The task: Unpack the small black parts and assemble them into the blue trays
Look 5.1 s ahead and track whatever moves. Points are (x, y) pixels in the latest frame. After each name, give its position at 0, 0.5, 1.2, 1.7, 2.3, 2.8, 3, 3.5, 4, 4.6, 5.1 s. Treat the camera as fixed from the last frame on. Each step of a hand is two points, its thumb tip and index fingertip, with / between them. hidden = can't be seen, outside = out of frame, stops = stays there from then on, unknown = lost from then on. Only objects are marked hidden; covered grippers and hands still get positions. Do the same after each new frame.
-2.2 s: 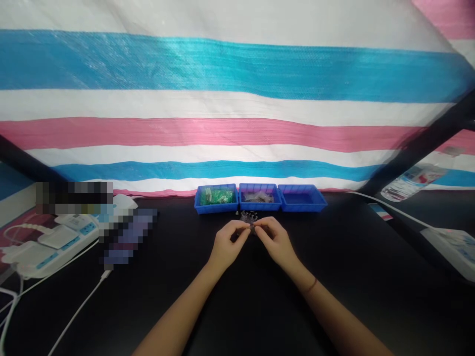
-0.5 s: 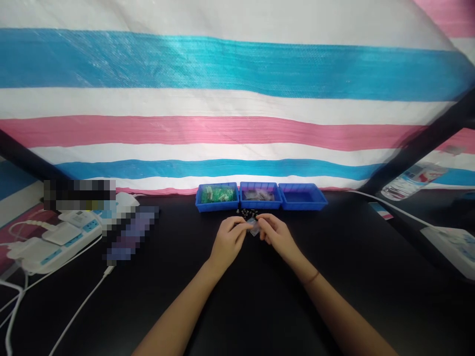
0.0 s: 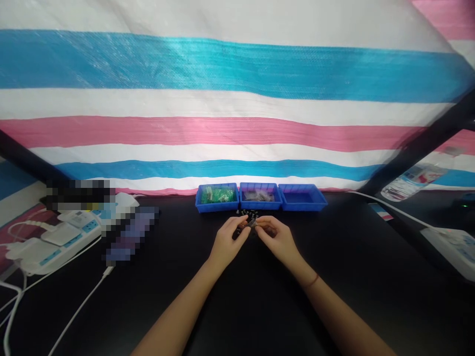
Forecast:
small clear plastic bag: (252, 225) (252, 227) (250, 222) (252, 226) (252, 224) (256, 197) hidden hidden hidden hidden hidden
right hand: (257, 227)/(256, 222) (258, 223)/(254, 221) (254, 229)/(253, 224) (256, 227)/(252, 225) (258, 226)/(256, 221) (260, 212)/(261, 197) (264, 211)/(263, 201) (260, 231)/(256, 222) (257, 227)/(254, 222) (260, 223)/(255, 218) (257, 225)/(256, 223)

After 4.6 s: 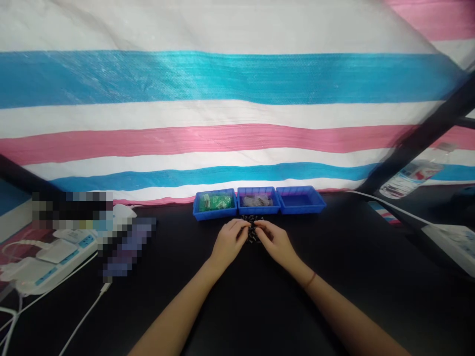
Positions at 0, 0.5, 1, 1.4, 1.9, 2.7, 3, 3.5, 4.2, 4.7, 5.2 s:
small black part: (252, 225) (254, 228) (255, 229) (257, 228) (255, 229) (254, 229) (263, 219) hidden hidden hidden hidden
left hand: (246, 228)/(251, 226) (252, 232)/(254, 228) (252, 232)/(254, 227) (252, 233)/(257, 226) (253, 233)/(254, 225) (250, 232)/(255, 224) (248, 229)/(251, 221) (236, 228)/(240, 225) (251, 230)/(256, 227) (255, 235)/(259, 232) (251, 229)/(255, 225)
right hand: (259, 229)/(253, 224) (255, 232)/(254, 229) (256, 233)/(256, 229) (258, 230)/(255, 228) (258, 229)/(254, 228) (256, 231)/(253, 229) (267, 219)/(267, 217) (280, 213)/(279, 210) (255, 233)/(251, 231) (259, 234)/(256, 233) (256, 230)/(252, 231)

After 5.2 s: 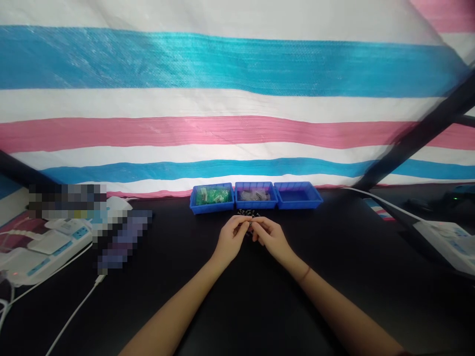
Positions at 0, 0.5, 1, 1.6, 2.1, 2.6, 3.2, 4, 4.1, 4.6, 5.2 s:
small black part: (250, 222) (250, 223) (251, 221) (250, 223) (251, 222) (277, 206) hidden hidden hidden hidden hidden
small black part: hidden hidden hidden hidden hidden hidden (237, 227) (250, 225) stops
left hand: (248, 222)/(252, 219) (247, 223)/(249, 221) (249, 225)/(252, 221) (247, 223)/(250, 219) (248, 225)/(252, 220) (243, 222)/(247, 216) (238, 229)/(240, 229) (248, 225)/(251, 222) stops
right hand: (253, 223)/(249, 225) (251, 227)/(251, 224) (253, 225)/(251, 223) (252, 226)/(251, 223) (252, 226)/(252, 223) (276, 203)/(277, 202) (265, 215)/(263, 211) (250, 228)/(250, 225) (250, 228)/(251, 225) (252, 226)/(250, 223) (253, 225)/(247, 221)

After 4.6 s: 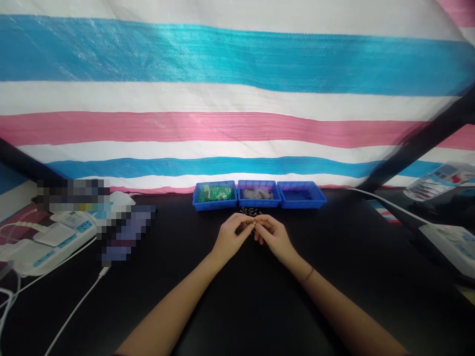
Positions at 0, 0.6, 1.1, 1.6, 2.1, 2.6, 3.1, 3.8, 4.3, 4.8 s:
left hand: (252, 225)/(255, 221) (251, 224)/(253, 221) (250, 225)/(254, 219) (233, 216)/(239, 210) (239, 220)/(241, 218) (248, 222)/(250, 221) (251, 225)/(255, 220) (250, 224)/(254, 218) (250, 225)/(255, 222) (251, 225)/(255, 222)
right hand: (255, 224)/(253, 221) (257, 224)/(250, 220) (255, 224)/(255, 221) (292, 202)/(292, 198) (270, 214)/(267, 213) (257, 223)/(255, 220) (259, 224)/(253, 219) (256, 226)/(254, 222) stops

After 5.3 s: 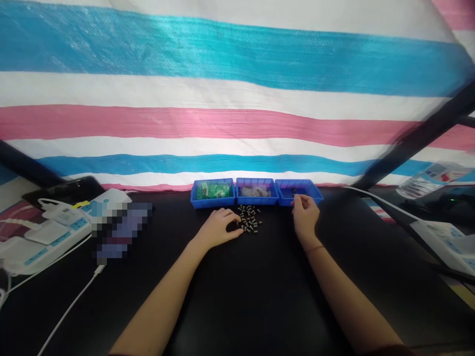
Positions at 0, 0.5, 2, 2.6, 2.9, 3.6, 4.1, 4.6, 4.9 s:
small black part: hidden hidden (249, 220) (249, 220) (250, 220) (250, 221) (250, 219) (249, 218) (256, 213)
left hand: (242, 230)/(241, 223) (239, 222)/(241, 222) (243, 222)/(248, 220) (247, 222)/(251, 218) (247, 222)/(253, 219) (248, 223)/(249, 217) (247, 221)/(250, 219) (245, 221)/(248, 213) (245, 219)/(247, 214)
right hand: (296, 195)/(296, 197) (266, 213)/(264, 215) (255, 222)/(250, 220) (251, 224)/(250, 220) (252, 223)/(249, 219) (251, 224)/(246, 218) (254, 223)/(248, 217) (254, 224)/(250, 221) (260, 216)/(258, 215)

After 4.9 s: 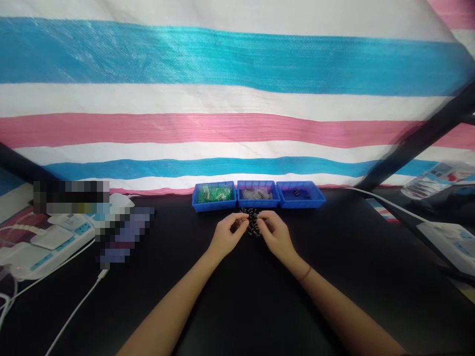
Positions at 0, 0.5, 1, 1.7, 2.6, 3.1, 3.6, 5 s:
left hand: (246, 223)/(248, 218) (245, 234)/(249, 227) (244, 230)/(247, 227) (248, 225)/(251, 217) (249, 226)/(251, 221) (252, 228)/(254, 224) (249, 228)/(253, 220) (250, 234)/(247, 228)
right hand: (261, 219)/(259, 218) (282, 205)/(279, 203) (264, 220)/(258, 217) (254, 229)/(251, 224) (254, 228)/(251, 223) (254, 228)/(252, 224) (254, 227)/(250, 227) (285, 206)/(288, 200)

